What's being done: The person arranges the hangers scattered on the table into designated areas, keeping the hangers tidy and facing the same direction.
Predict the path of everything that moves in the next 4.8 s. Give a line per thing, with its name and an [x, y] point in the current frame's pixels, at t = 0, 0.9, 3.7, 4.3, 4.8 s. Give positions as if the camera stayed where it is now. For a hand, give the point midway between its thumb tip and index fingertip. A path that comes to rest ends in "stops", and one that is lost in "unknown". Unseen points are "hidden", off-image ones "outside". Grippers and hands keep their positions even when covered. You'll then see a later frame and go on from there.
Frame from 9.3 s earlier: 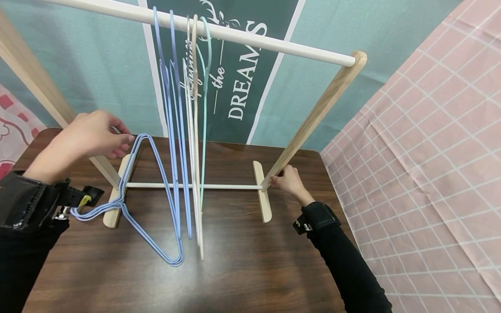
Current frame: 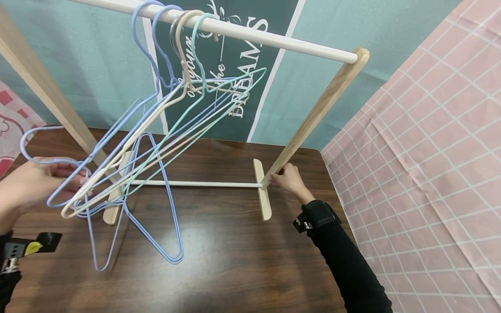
blue hanger: hidden [97, 159] [142, 133] [152, 133] [170, 132]

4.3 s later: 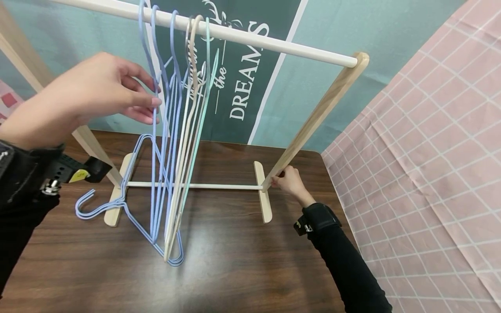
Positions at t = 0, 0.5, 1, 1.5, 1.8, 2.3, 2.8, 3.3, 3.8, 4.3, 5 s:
blue hanger: [155, 135] [172, 134] [181, 135] [185, 135] [189, 135] [191, 134] stops
blue hanger: [165, 135] [165, 135] [184, 135] [190, 135] [193, 135] [195, 133] [202, 135] [200, 135] stops
blue hanger: [174, 135] [174, 135] [189, 135] [195, 135] [196, 135] [200, 133] [208, 135] [206, 135] [202, 136] stops
white hanger: [184, 137] [184, 137] [184, 137] [201, 138] [202, 137] [206, 137] [217, 137] [210, 138] stops
beige hanger: [188, 139] [188, 139] [188, 139] [205, 139] [205, 139] [209, 139] [222, 139] [215, 139] stops
mint green hanger: [200, 126] [200, 126] [200, 126] [200, 126] [212, 126] [215, 126] [224, 126] [218, 126] stops
left hand: [161, 92] [172, 95] [180, 96] [186, 99] [189, 99] [190, 98] [198, 98] [195, 101] [193, 105] stops

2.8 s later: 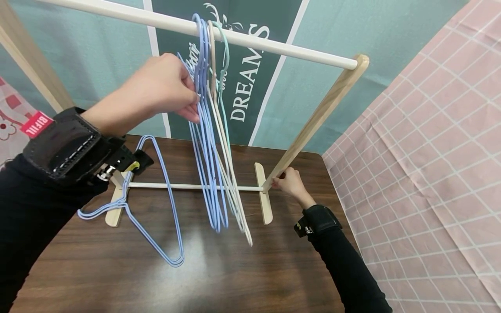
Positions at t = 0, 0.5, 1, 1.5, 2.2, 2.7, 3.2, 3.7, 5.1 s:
left hand: [200, 100] [196, 103] [194, 107] [195, 108] [197, 107] [197, 108] [197, 109] [192, 106] [135, 173]

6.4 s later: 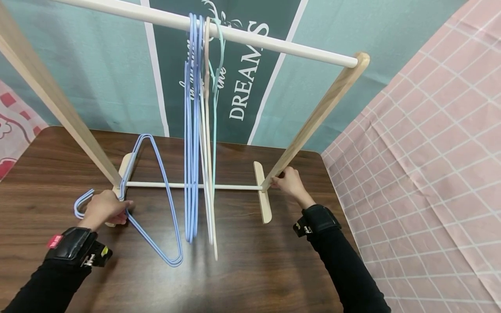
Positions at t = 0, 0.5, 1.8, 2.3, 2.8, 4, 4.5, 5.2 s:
blue hanger: [147, 200] [147, 200] [143, 200] [140, 200] [141, 200] [140, 200] [139, 203] [134, 205]
left hand: [128, 213] [126, 213] [120, 216] [116, 210] [120, 201] [132, 193] stops

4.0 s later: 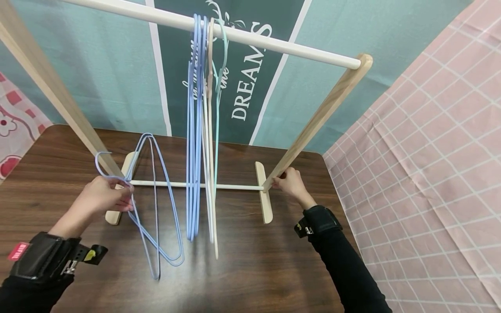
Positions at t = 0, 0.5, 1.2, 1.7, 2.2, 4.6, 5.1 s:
blue hanger: [143, 198] [142, 201] [137, 203] [136, 190] [129, 180] hidden [171, 121]
left hand: [134, 191] [136, 196] [137, 192] [132, 178] [125, 167] unknown

